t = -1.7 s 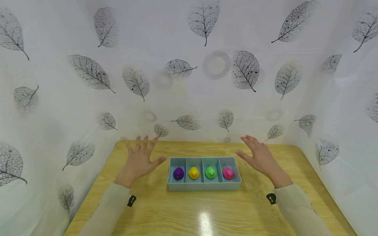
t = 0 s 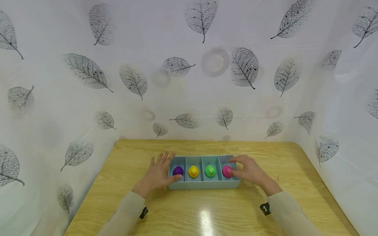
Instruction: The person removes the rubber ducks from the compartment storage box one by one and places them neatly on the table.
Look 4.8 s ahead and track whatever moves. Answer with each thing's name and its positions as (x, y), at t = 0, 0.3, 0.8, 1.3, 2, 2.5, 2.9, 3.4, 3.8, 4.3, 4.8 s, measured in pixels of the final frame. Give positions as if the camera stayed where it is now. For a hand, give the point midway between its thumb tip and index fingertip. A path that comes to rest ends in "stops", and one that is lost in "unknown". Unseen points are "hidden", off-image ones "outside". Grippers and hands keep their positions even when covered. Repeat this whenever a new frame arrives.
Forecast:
pink rubber duck: (227, 171) (227, 171) (227, 171) (227, 171) (227, 170) (227, 169) (228, 165) (233, 160) (237, 159) (241, 158) (248, 160)
right hand: (229, 167) (229, 170) (228, 171) (227, 171) (227, 172) (227, 171) (228, 167) (232, 162) (236, 161) (239, 158) (247, 161)

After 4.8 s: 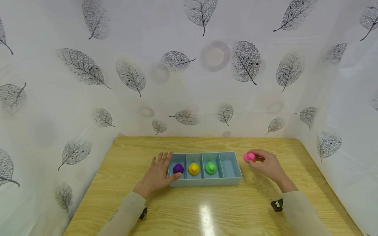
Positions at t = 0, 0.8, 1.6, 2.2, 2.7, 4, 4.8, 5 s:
pink rubber duck: (249, 157) (255, 163) (254, 167) stops
right hand: (248, 158) (253, 163) (253, 167) (253, 169) (252, 165) (225, 158) (216, 164) (215, 165)

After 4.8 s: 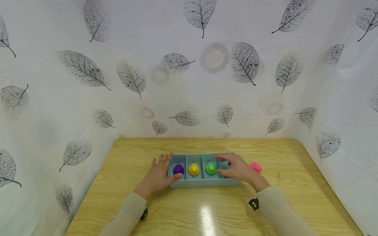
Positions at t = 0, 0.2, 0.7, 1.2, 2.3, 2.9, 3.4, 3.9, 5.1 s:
green rubber duck: (211, 168) (211, 168) (211, 168) (211, 168) (210, 167) (210, 168) (212, 166) (215, 159) (237, 153)
right hand: (216, 165) (215, 165) (211, 166) (210, 167) (210, 167) (210, 169) (211, 167) (214, 161) (235, 153)

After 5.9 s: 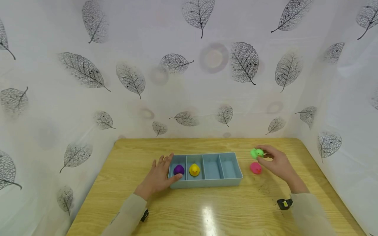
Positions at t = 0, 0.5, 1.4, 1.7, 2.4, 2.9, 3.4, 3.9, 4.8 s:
green rubber duck: (257, 153) (267, 155) (274, 162) (273, 164) (269, 166) stops
right hand: (256, 153) (267, 155) (274, 161) (272, 164) (268, 166) (267, 167) (268, 167) (272, 161) (245, 155)

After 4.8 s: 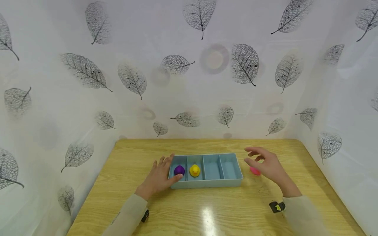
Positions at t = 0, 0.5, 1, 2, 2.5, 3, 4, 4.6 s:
right hand: (245, 155) (226, 159) (211, 164) (201, 166) (197, 166) (194, 167) stops

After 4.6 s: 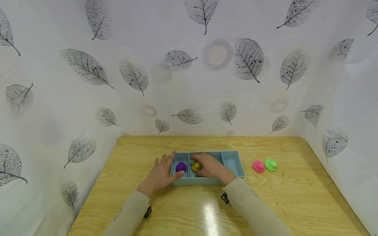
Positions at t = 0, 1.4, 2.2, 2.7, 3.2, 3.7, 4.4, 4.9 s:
yellow rubber duck: (196, 167) (197, 167) (197, 168) (196, 167) (198, 163) (201, 160) (206, 159) (218, 156)
right hand: (193, 166) (193, 166) (193, 167) (192, 166) (196, 165) (198, 163) (204, 161) (216, 157)

